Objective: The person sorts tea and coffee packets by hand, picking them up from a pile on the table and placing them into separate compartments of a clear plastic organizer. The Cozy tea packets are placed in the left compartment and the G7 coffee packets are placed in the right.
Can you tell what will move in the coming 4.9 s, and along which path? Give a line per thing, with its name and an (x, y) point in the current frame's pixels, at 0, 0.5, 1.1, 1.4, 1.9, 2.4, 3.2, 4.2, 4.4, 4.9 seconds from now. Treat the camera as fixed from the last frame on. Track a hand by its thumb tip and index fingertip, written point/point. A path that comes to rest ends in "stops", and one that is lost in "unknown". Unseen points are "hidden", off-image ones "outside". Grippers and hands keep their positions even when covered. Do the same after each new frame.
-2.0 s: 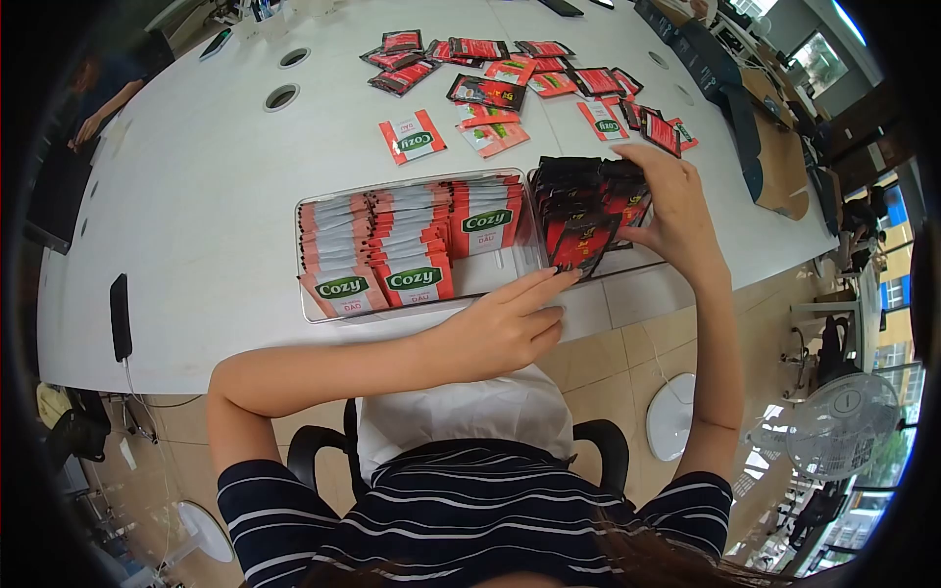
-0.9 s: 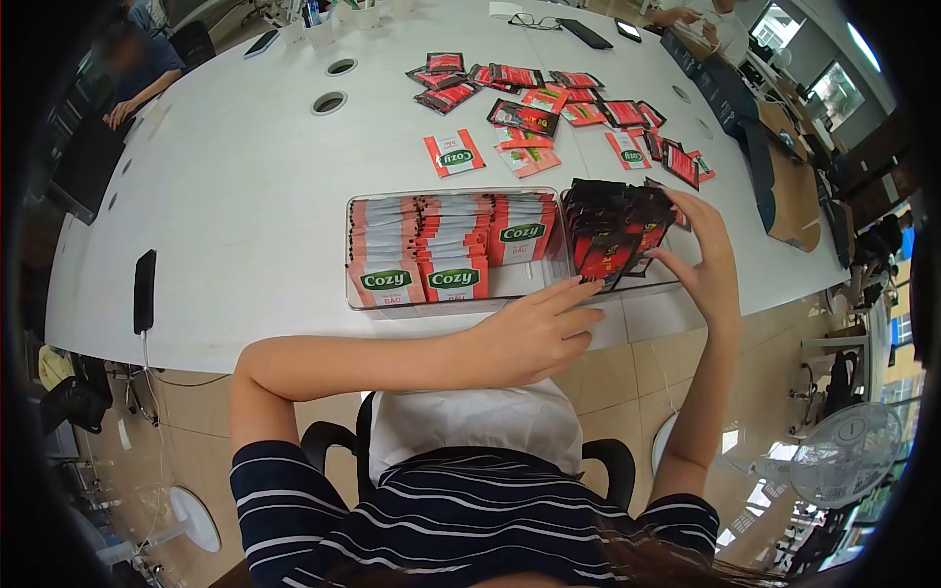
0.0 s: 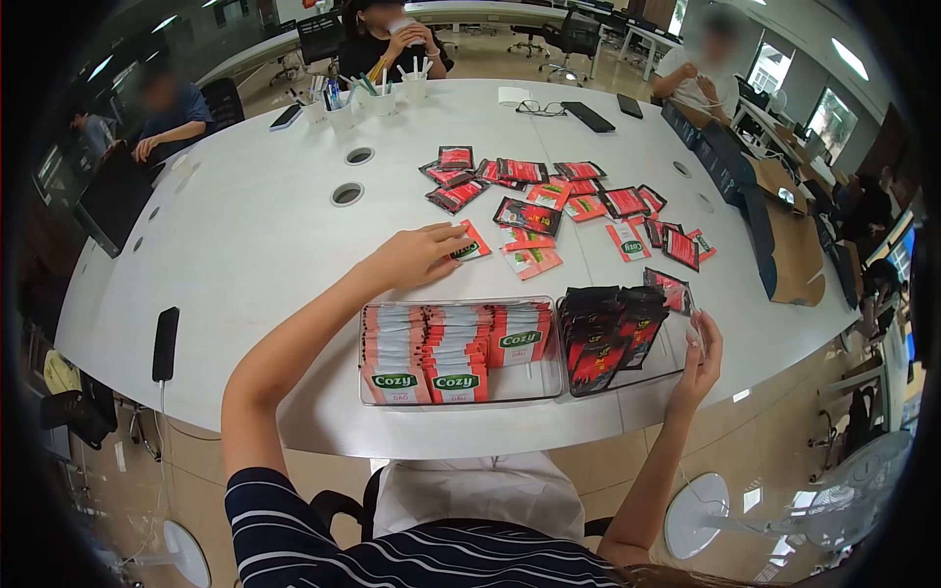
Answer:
red Cozy tea packet: (468, 244) (487, 240) (538, 232) (558, 190) (559, 191) (537, 218) (451, 328) (360, 417) (359, 421) (364, 426)
red Cozy tea packet: (529, 238) (529, 238) (529, 238) (529, 238) (585, 227) (567, 263) (492, 397) (408, 414) (410, 419) (416, 424)
red Cozy tea packet: (585, 207) (585, 207) (585, 207) (585, 207) (585, 207) (600, 208) (556, 312) (514, 353) (516, 359) (512, 353)
left hand: (453, 269)/(468, 239) (480, 255)/(494, 226) (525, 238)/(546, 214) (543, 217)/(560, 198) (574, 237)/(580, 211) (581, 215)/(585, 207) (503, 361)/(498, 338) (379, 406)/(385, 393) (381, 408)/(390, 399) (385, 411)/(397, 402)
right hand: (697, 340)/(704, 314) (693, 337)/(700, 318) (696, 339)/(696, 318) (695, 339)/(693, 319) (693, 337)/(689, 322) (694, 337)/(691, 325) (605, 378)/(622, 358) (531, 360)/(530, 334) (522, 362)/(514, 339) (524, 360)/(515, 320)

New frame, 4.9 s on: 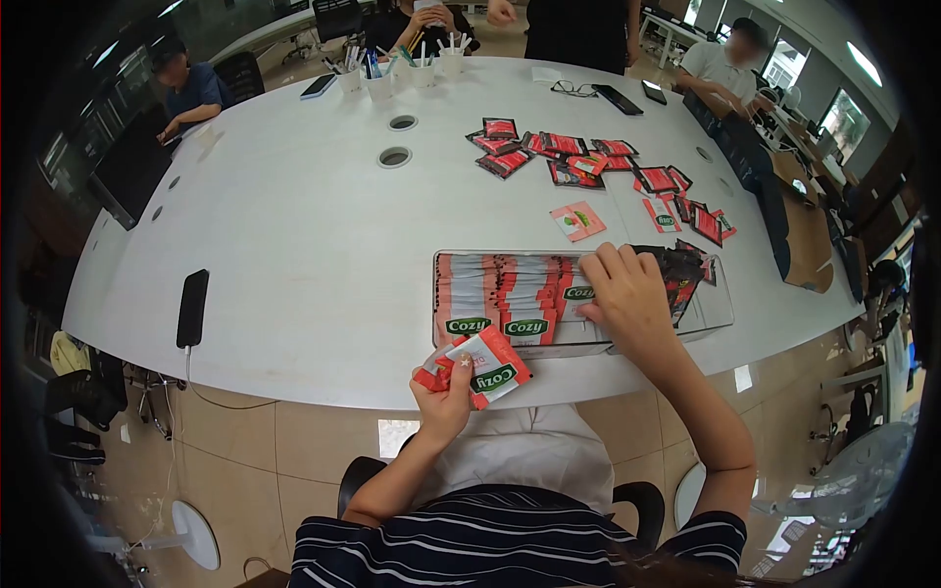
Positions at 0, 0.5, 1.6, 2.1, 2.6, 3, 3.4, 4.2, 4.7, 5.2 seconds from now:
red Cozy tea packet: (432, 375) (497, 373) (531, 352) (536, 342) (565, 354) (589, 297) (580, 309) stops
red Cozy tea packet: (490, 369) (551, 362) (596, 293) (580, 301) (578, 298) hidden hidden hidden hidden hidden
left hand: (461, 356)/(471, 348) (535, 366)/(534, 341) (544, 362)/(532, 347) (535, 360)/(522, 338) (535, 377)/(545, 338) (545, 376)/(560, 350) (554, 373)/(568, 347) (554, 378)/(571, 353) (577, 244)/(594, 238) (572, 234)/(587, 219)
right hand: (587, 308)/(587, 267) (563, 379)/(568, 331) (619, 287)/(624, 279) (591, 311)/(585, 274) (590, 349)/(609, 351) (609, 300)/(618, 278) (583, 317)/(575, 255) (703, 288)/(726, 270) (725, 315)/(736, 296) (726, 315)/(736, 298)

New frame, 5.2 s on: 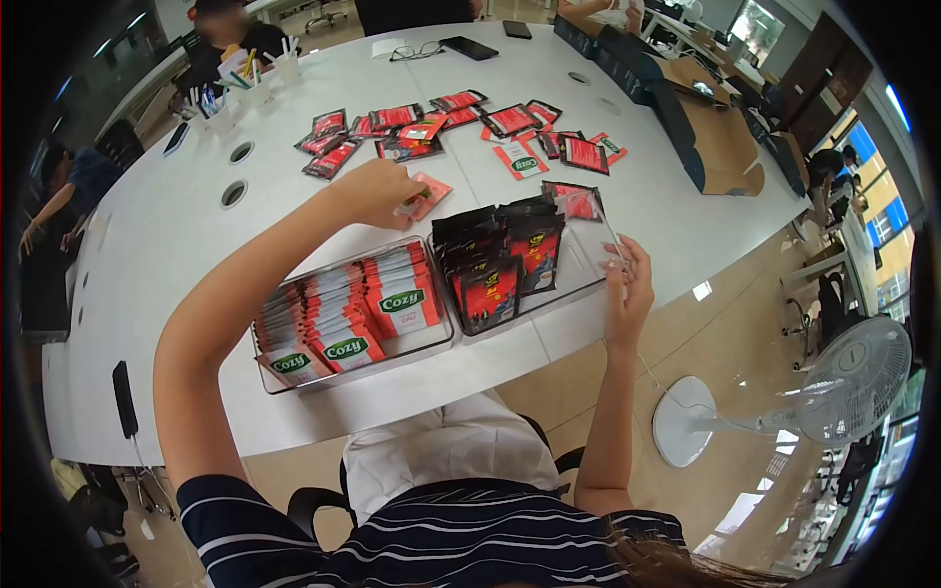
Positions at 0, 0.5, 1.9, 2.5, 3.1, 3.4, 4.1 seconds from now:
peach Cozy tea packet: (423, 196) (400, 132) (494, 345) (448, 316) (330, 269) (340, 267) (343, 256)
left hand: (403, 217)/(417, 195) (393, 170)/(401, 152) unknown
right hand: (613, 261)/(624, 236) (625, 282)/(643, 259) (486, 361)/(507, 348) (450, 328)/(458, 291) (330, 278)/(315, 261) (339, 275)/(325, 256) (338, 259)/(335, 239)

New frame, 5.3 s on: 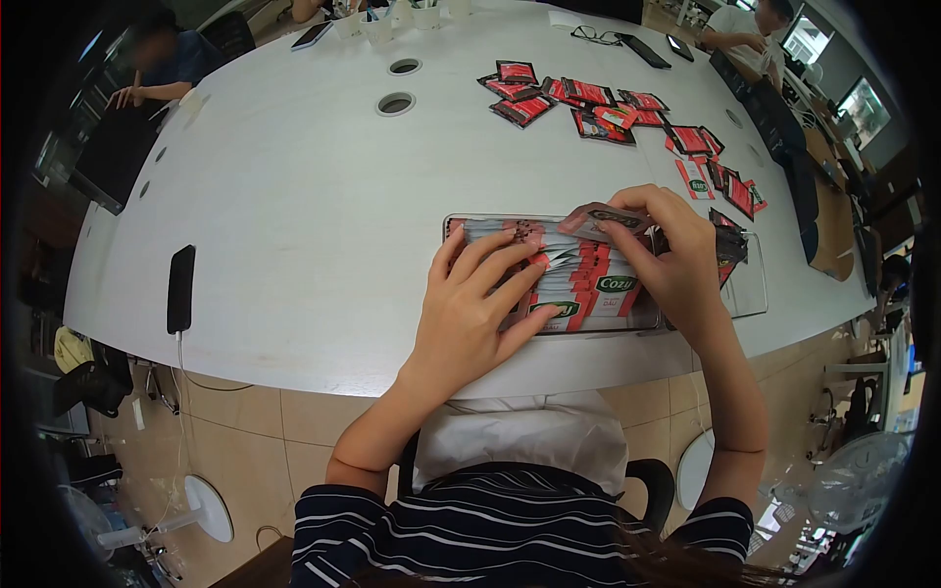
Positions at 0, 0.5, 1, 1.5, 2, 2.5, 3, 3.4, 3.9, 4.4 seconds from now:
peach Cozy tea packet: (604, 223) (564, 234) (552, 252) hidden hidden hidden hidden hidden hidden hidden
left hand: (545, 313)/(543, 267) (549, 315)/(542, 268) (548, 317)/(542, 277) (546, 310)/(541, 265) (547, 315)/(567, 265) (551, 306)/(569, 231) (554, 302)/(559, 241) (535, 141)/(529, 106) (532, 117)/(518, 82) (515, 97)/(525, 86)
right hand: (613, 226)/(621, 210) (568, 243)/(576, 221) (564, 244)/(574, 237) (599, 222)/(612, 213) (573, 354)/(617, 325) (580, 356)/(611, 304) (785, 300)/(782, 274) (784, 304)/(774, 269) (785, 302)/(772, 271) (777, 299)/(772, 271)

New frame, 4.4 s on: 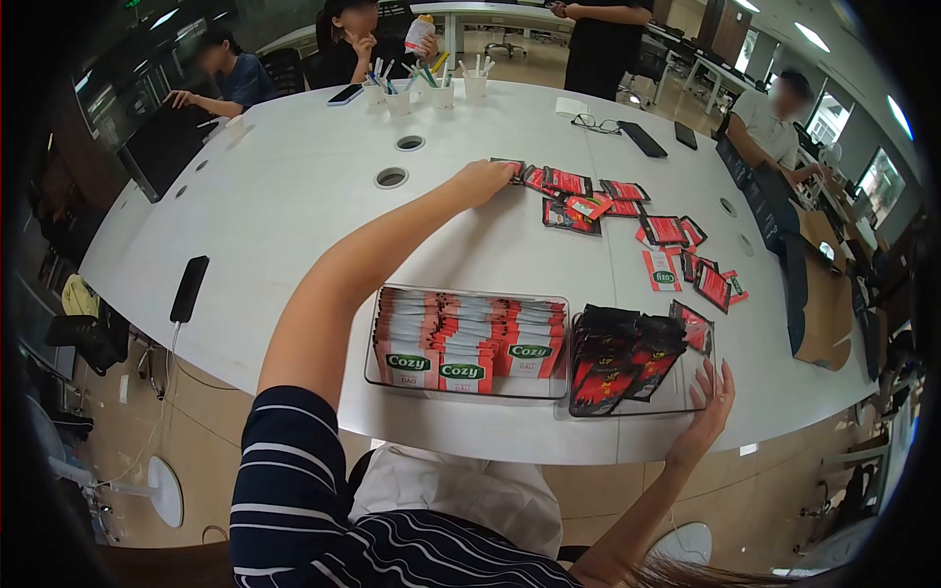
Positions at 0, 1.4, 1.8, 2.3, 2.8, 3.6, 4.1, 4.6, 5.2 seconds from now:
black and red G7 coffee packets: (506, 172) (519, 428) (517, 418) (510, 404) (516, 409) (491, 415) (496, 419) (512, 421) (673, 370)
black and red G7 coffee packet: hidden (687, 381) (653, 381) (650, 369) hidden hidden hidden hidden hidden
left hand: (493, 183)/(505, 173) (503, 436)/(521, 409) (501, 432)/(509, 402) (486, 419)/(482, 381) (494, 422)/(496, 390) (473, 427)/(482, 392) (461, 431)/(475, 398) (506, 432)/(519, 396) (514, 433)/(533, 416)
right hand: (722, 393)/(725, 364) (704, 385)/(714, 374) (651, 387)/(677, 310) (641, 386)/(650, 314) (578, 418)/(583, 348) (660, 396)/(675, 350) (639, 402)/(640, 293) (599, 416)/(610, 351) (695, 383)/(705, 371)

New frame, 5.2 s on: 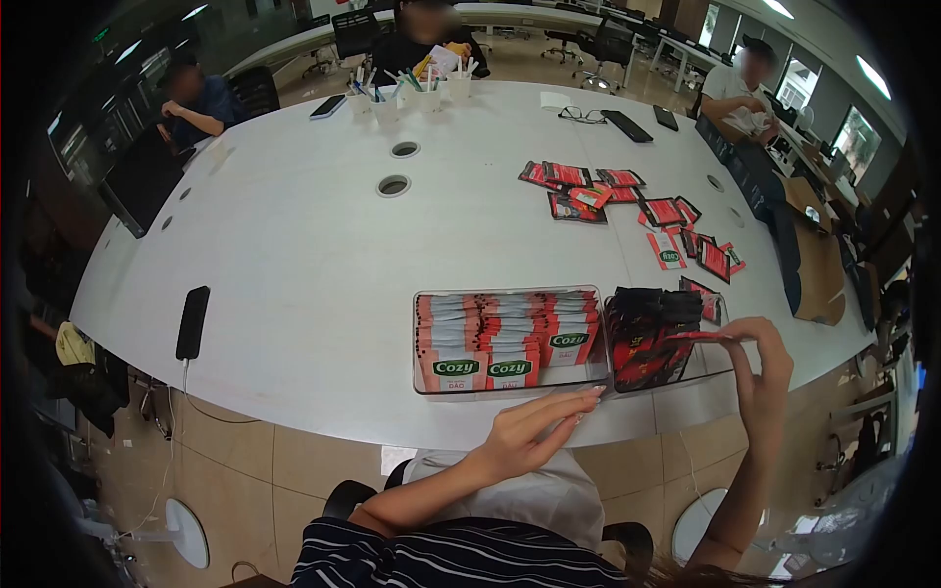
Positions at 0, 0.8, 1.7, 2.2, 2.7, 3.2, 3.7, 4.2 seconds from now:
black and red G7 coffee packets: (703, 338) (673, 350) (679, 352) (672, 347) (672, 344) (677, 353) stops
left hand: (572, 418)/(591, 398) (575, 423)/(592, 407) (578, 430)/(599, 414) (580, 435)/(600, 416) (583, 425)/(597, 409) (500, 419)/(507, 404) (437, 378)/(399, 319) (412, 264)/(425, 247)
right hand: (725, 346)/(733, 334) (685, 361)/(693, 343) (680, 359)/(679, 273) (672, 371)/(667, 276) (675, 367)/(698, 282) (749, 362)/(738, 331) (738, 360)/(735, 334) (736, 360)/(734, 336)

